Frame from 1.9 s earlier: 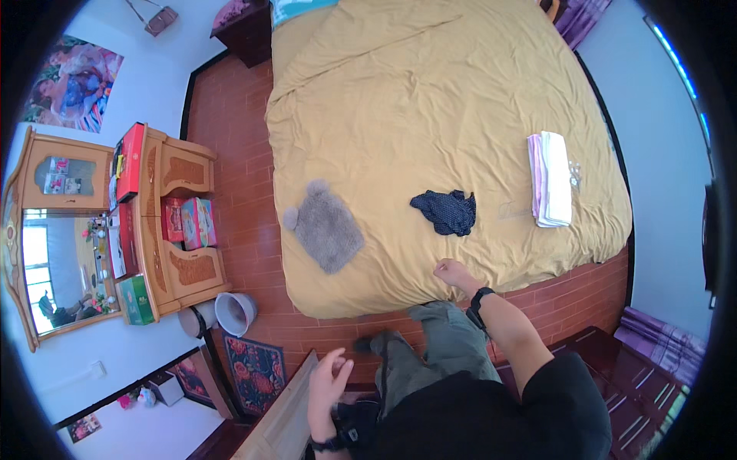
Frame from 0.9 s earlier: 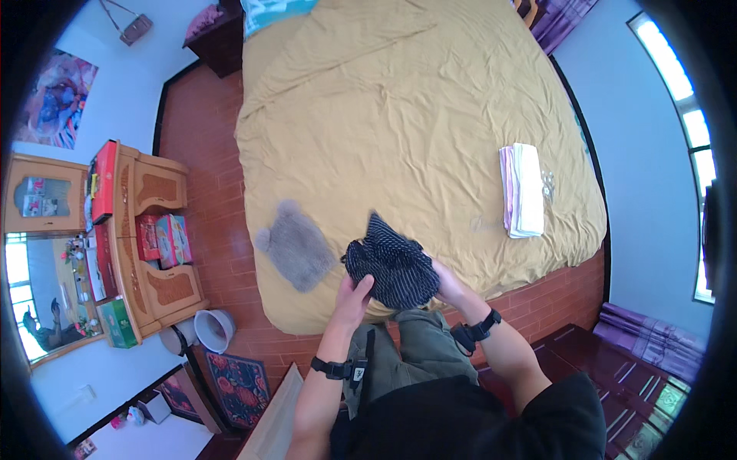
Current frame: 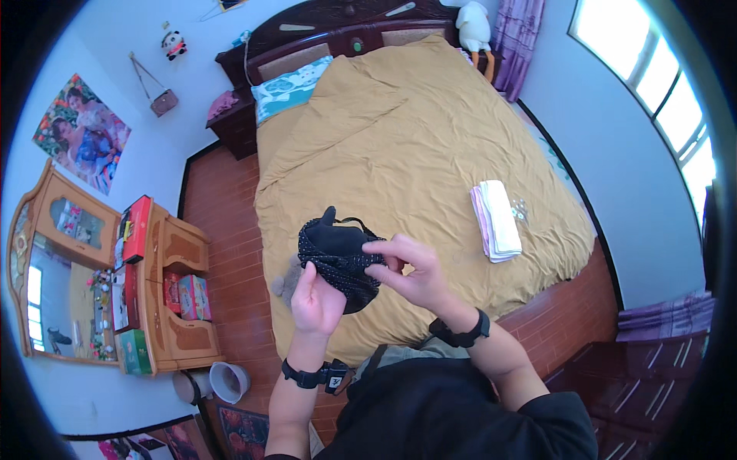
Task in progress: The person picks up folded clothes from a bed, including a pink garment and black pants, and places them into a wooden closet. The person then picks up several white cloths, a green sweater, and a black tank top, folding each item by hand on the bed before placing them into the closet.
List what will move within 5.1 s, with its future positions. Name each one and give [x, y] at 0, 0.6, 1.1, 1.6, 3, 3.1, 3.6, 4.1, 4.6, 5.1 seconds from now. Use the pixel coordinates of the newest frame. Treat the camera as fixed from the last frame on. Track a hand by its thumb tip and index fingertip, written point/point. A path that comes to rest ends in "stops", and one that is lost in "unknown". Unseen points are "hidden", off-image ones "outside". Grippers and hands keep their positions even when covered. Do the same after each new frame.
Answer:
black polka-dot tank top: [341, 262] [402, 270] [422, 229] [362, 235] [402, 307] [396, 271] [390, 231] [391, 240] [392, 239] [393, 245]
left hand: [307, 258]/[331, 234] [345, 324]/[362, 303] [290, 296]/[300, 264] [282, 247]/[268, 241] [331, 301]/[343, 308] [324, 267]/[335, 272] [367, 292]/[369, 293] [389, 301]/[379, 298] [382, 270]/[379, 269] [362, 251]/[365, 253]
right hand: [376, 266]/[368, 251] [467, 172]/[487, 164] [496, 161]/[515, 130] [479, 182]/[504, 168] [459, 253]/[451, 264] [446, 211]/[436, 219] [444, 259]/[442, 258] [445, 274]/[449, 266] [425, 253]/[423, 251] [423, 232]/[425, 231]

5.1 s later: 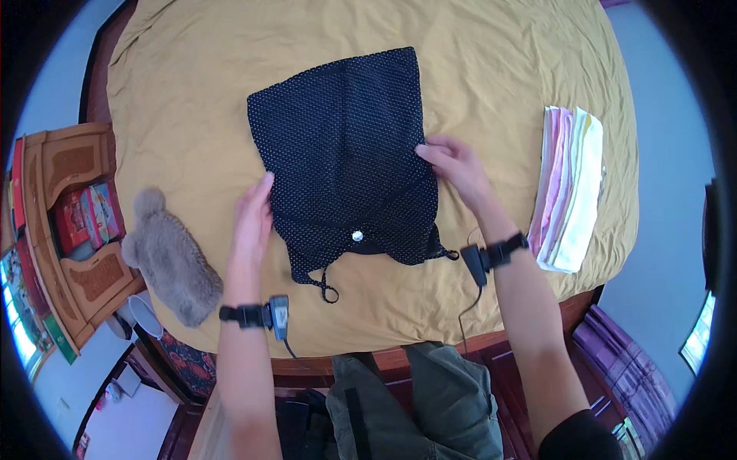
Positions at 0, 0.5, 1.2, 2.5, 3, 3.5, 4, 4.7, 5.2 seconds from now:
black polka-dot tank top: [348, 159] [332, 130] [348, 210] [355, 233] [357, 292] [209, 434] outside outside outside
left hand: [269, 177]/[281, 173] [219, 164]/[228, 153] [299, 280]/[297, 283] [276, 289]/[254, 269] [259, 347]/[255, 322] [111, 428]/[108, 417] unknown
right hand: [423, 153]/[424, 146] [440, 84]/[425, 90] [429, 239]/[442, 243] [445, 215]/[449, 188] [476, 300]/[467, 261] outside outside outside outside

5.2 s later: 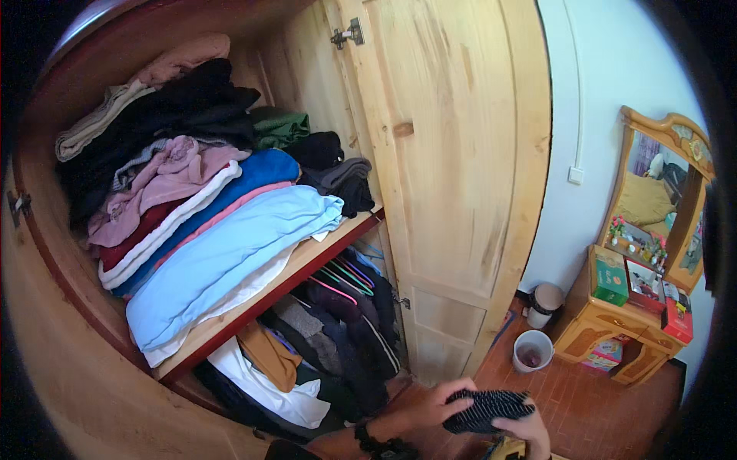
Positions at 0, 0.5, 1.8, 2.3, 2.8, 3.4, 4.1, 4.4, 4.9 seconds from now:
black polka-dot tank top: [486, 409] [438, 352] [374, 321] [328, 140] [311, 134] [313, 142] [330, 140] stops
left hand: [472, 401]/[474, 395] [416, 355]/[422, 344] [373, 329]/[363, 301] [283, 295]/[266, 288] [280, 287]/[270, 286] [287, 287]/[277, 284] [378, 318]/[374, 310] [500, 431]/[505, 422] outside
right hand: [496, 418]/[503, 389] [456, 321]/[446, 322] [395, 334]/[378, 319] [347, 126]/[342, 112] [317, 148]/[322, 136] [303, 150]/[316, 133] [474, 379]/[464, 364] outside outside

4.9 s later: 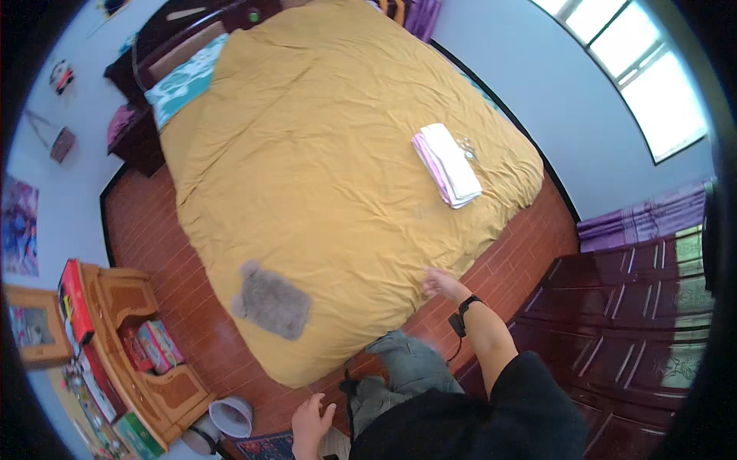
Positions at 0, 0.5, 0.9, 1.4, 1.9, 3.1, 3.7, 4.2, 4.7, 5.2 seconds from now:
stack of folded white and pink towels: [447, 166] [447, 166] [446, 167] [449, 168] [298, 434] hidden hidden hidden hidden hidden
left hand: [333, 404]/[321, 394] [316, 395]/[312, 392] [307, 384]/[305, 385] [339, 393]/[337, 390] [298, 438]/[309, 413] outside unknown
right hand: [427, 265]/[425, 276] [479, 200]/[472, 205] [471, 193]/[469, 194] [462, 189]/[469, 182] [319, 425]/[311, 418] outside unknown

